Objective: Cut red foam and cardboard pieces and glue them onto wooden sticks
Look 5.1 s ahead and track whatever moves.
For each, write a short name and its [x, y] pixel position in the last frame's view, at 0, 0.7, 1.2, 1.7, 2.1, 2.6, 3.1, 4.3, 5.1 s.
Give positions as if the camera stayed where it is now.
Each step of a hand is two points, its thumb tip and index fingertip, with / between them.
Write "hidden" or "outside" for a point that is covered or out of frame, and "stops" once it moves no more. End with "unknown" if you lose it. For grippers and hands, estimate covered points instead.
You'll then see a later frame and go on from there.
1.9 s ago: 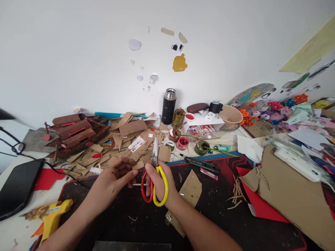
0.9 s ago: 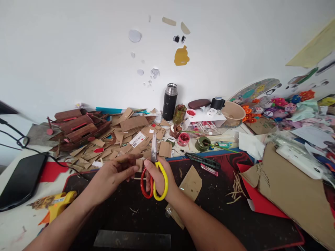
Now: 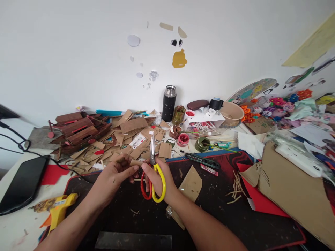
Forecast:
scissors with red and yellow handles: [153, 169] [152, 170] [145, 175] [139, 180] [141, 178] stops
small brown cardboard piece: [137, 164] [136, 168] [126, 154] [123, 150] [129, 155] [130, 158] stops
left hand: [143, 165]/[135, 166] [136, 172]/[134, 167] [129, 158]/[123, 153] [124, 155]/[119, 149] [127, 160]/[124, 154] [128, 163]/[125, 159] stops
right hand: [140, 163]/[144, 166] [139, 166]/[143, 170] [134, 174]/[132, 175] [127, 184]/[126, 183] [130, 179]/[131, 183] [130, 177]/[133, 184] [129, 178]/[132, 183] [129, 178]/[136, 185] [132, 177]/[140, 187]

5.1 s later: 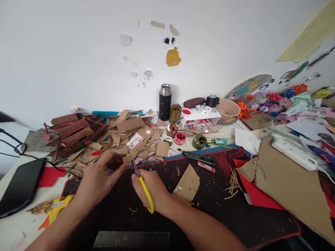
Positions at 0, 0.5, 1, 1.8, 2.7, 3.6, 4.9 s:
scissors with red and yellow handles: [139, 177] [147, 170] [148, 170] [145, 172] stops
small brown cardboard piece: [128, 158] [128, 165] [134, 169] [131, 168] [121, 156] [128, 145] [132, 150]
left hand: [126, 163]/[122, 160] [129, 168]/[126, 163] [135, 173]/[136, 161] [136, 167]/[129, 174] [128, 155]/[124, 163] [133, 148]/[129, 143] [137, 152]/[131, 147]
right hand: [129, 176]/[137, 186] [136, 163]/[139, 173] [135, 165]/[139, 172] [133, 169]/[137, 175] [132, 170]/[130, 175] [132, 171]/[134, 174] [132, 172]/[136, 175]

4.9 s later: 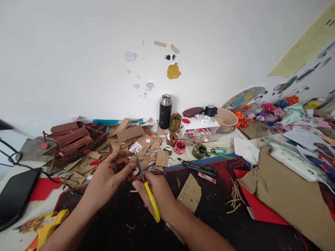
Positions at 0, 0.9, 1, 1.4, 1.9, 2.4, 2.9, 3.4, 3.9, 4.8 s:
scissors with red and yellow handles: [144, 182] [145, 182] [145, 182] [145, 182] [148, 180] [154, 175] [153, 175] [143, 184] stops
small brown cardboard piece: [133, 160] [134, 161] [134, 161] [134, 161] [135, 159] [142, 171] [143, 168] [125, 159] [125, 160] [129, 162]
left hand: [138, 163]/[131, 157] [140, 162]/[131, 160] [140, 162]/[131, 160] [140, 163]/[131, 161] [140, 161]/[132, 158] [145, 171]/[143, 175] [144, 168]/[139, 175] [127, 152]/[123, 161] [128, 155]/[123, 162] [132, 160]/[126, 166]
right hand: [131, 183]/[135, 186] [139, 180]/[138, 185] [138, 180]/[139, 185] [139, 181]/[138, 185] [139, 176]/[142, 186] [142, 169]/[145, 177] [140, 171]/[144, 177] [133, 188]/[126, 182] [128, 189]/[130, 188] [128, 189]/[131, 190]

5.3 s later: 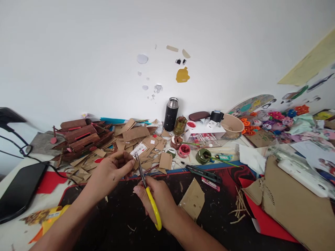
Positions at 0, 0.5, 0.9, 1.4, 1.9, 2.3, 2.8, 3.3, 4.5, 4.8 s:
scissors with red and yellow handles: [146, 187] [145, 188] [146, 187] [147, 187] [150, 184] [159, 178] [162, 174] [162, 175] [147, 187] [153, 183]
small brown cardboard piece: [135, 162] [134, 163] [135, 164] [137, 164] [137, 161] [142, 165] [149, 171] [149, 172] [131, 161] [138, 168]
left hand: [139, 160]/[133, 166] [139, 160]/[133, 165] [139, 161]/[134, 166] [145, 162]/[135, 166] [139, 158]/[133, 164] [145, 164]/[139, 165] [155, 173]/[145, 181] [155, 174]/[144, 182] [134, 156]/[127, 167] [140, 167]/[135, 174]
right hand: [132, 189]/[137, 193] [134, 187]/[139, 194] [137, 186]/[143, 194] [139, 185]/[142, 194] [139, 181]/[141, 191] [150, 169]/[150, 178] [153, 166]/[153, 174] [153, 166]/[153, 174] [136, 188]/[132, 188] [142, 178]/[140, 183]

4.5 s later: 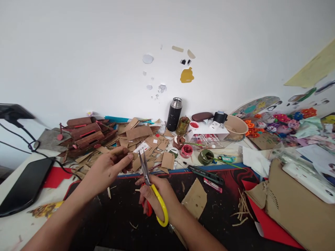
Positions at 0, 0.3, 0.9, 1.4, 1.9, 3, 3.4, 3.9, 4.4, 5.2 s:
scissors with red and yellow handles: [149, 185] [155, 182] [159, 182] [157, 182] [148, 188] [149, 188] [148, 187] [148, 186] [157, 181] [164, 175]
small brown cardboard piece: [135, 159] [141, 166] [147, 174] [142, 165] [136, 161] [140, 162] [140, 162] [140, 161] [141, 161] [152, 174]
left hand: [138, 155]/[130, 165] [144, 165]/[138, 172] [151, 176]/[145, 180] [147, 163]/[139, 170] [143, 159]/[134, 164] [146, 163]/[138, 165] [147, 161]/[139, 165] [146, 160]/[139, 165] [145, 157]/[137, 167] [159, 175]/[151, 181]
right hand: [139, 186]/[135, 186] [145, 176]/[142, 181] [146, 173]/[148, 178] [146, 175]/[144, 180] [136, 186]/[136, 192] [137, 186]/[140, 192] [139, 186]/[140, 189] [140, 185]/[142, 191] [146, 175]/[145, 183] [156, 165]/[154, 174]

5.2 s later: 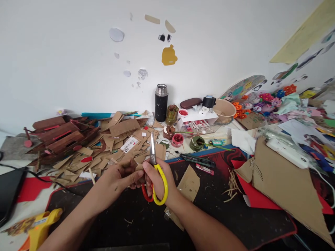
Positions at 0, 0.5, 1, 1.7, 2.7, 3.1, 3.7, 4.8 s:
scissors with red and yellow handles: [154, 168] [154, 168] [152, 170] [151, 170] [144, 176] [138, 182] stops
small brown cardboard piece: [140, 169] [140, 167] [137, 168] [138, 167] [127, 158] [119, 157] [122, 160] [122, 160]
left hand: [147, 170]/[140, 176] [145, 173]/[140, 173] [142, 174]/[140, 169] [141, 173]/[138, 167] [129, 157]/[124, 166] [119, 154]/[114, 161] [127, 161]/[120, 166] [129, 162]/[120, 168]
right hand: [143, 160]/[143, 169] [141, 161]/[143, 168] [138, 164]/[141, 169] [138, 165]/[140, 170] [132, 173]/[132, 177] [126, 187]/[124, 183] [123, 186]/[127, 188] [122, 187]/[127, 188]

